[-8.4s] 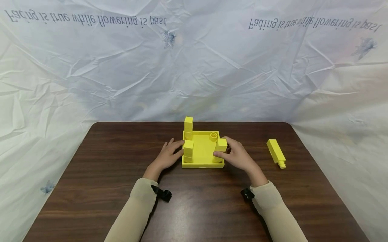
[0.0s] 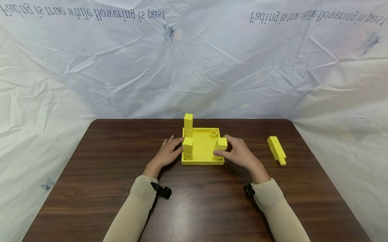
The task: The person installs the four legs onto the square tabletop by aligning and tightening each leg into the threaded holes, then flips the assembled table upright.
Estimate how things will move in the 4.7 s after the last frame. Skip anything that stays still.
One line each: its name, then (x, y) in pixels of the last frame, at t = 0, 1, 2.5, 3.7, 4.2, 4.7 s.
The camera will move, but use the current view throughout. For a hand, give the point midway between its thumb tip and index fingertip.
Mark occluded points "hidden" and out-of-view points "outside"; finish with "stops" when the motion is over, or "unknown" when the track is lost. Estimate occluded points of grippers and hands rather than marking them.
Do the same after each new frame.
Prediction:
right hand: (218, 151) (219, 152) (217, 153) (255, 127) (269, 129) (276, 135)

